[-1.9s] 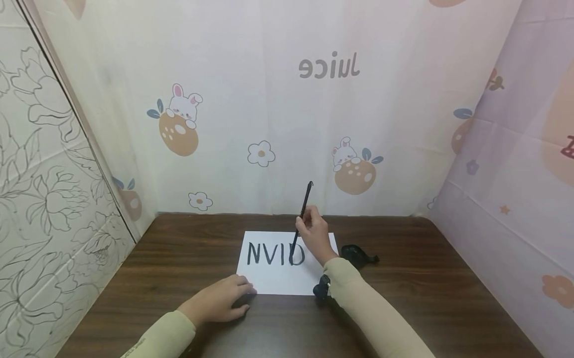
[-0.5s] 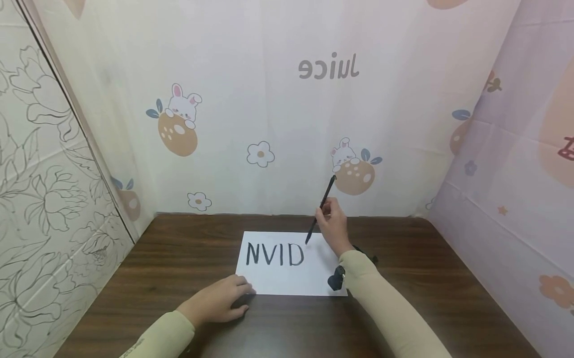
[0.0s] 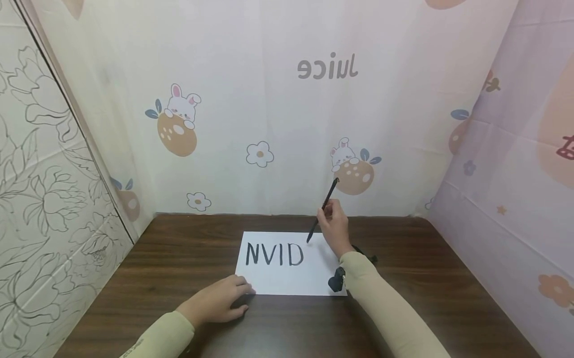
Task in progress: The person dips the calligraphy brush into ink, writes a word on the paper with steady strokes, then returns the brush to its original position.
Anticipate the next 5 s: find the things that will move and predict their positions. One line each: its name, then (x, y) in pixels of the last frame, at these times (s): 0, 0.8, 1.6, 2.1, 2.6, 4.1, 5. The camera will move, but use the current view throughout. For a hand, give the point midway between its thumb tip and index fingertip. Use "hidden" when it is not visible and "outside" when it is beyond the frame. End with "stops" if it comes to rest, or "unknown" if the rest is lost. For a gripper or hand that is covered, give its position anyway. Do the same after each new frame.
black calligraphy brush: (323, 210) (321, 213) (320, 215) (320, 217) stops
right hand: (331, 209) (329, 211) (328, 214) (328, 215) stops

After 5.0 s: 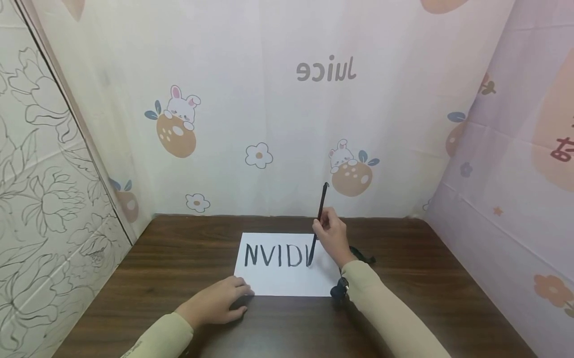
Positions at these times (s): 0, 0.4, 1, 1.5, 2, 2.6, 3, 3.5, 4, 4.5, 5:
black calligraphy brush: (317, 223) (320, 220) (330, 213) (331, 214) (329, 216) (329, 218) (328, 219) (327, 221) (325, 223) (323, 226) (321, 228)
right hand: (326, 220) (329, 216) (337, 212) (338, 213) (336, 215) (336, 217) (336, 218) (334, 220) (333, 222) (331, 223) (328, 226)

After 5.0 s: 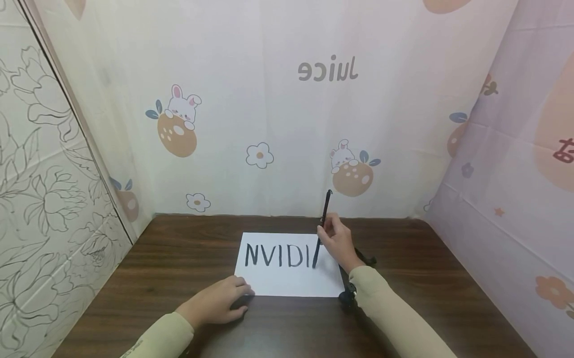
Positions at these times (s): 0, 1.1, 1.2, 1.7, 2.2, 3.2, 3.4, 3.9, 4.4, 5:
black calligraphy brush: (322, 229) (335, 218) (338, 217) (342, 214) (341, 216) (340, 219) (339, 220) (339, 222) stops
right hand: (329, 226) (346, 217) (347, 216) (351, 214) (350, 216) (348, 218) (347, 219) (347, 221) (346, 223) (346, 226)

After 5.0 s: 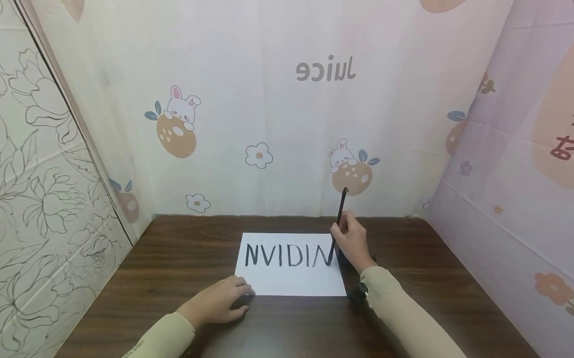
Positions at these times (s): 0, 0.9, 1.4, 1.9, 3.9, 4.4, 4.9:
black calligraphy brush: (338, 226) (339, 228) (340, 221) (339, 220) (341, 222) (342, 220) (345, 213)
right hand: (346, 225) (348, 226) (350, 219) (348, 218) (349, 220) (351, 218) (354, 212)

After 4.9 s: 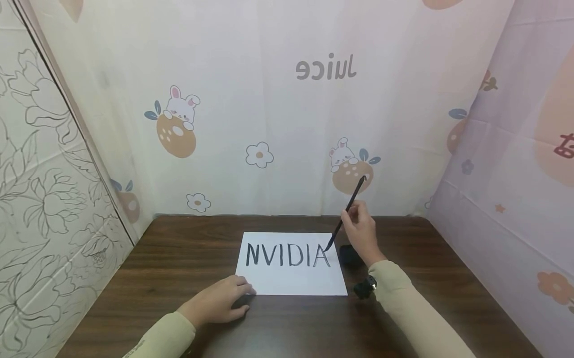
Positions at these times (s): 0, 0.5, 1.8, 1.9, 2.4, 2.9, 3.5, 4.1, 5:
black calligraphy brush: (345, 213) (352, 212) (376, 228) (375, 230) (373, 244) (369, 249) (368, 251) (367, 256) (368, 256)
right hand: (354, 211) (361, 206) (385, 211) (385, 214) (380, 226) (375, 233) (376, 237) stops

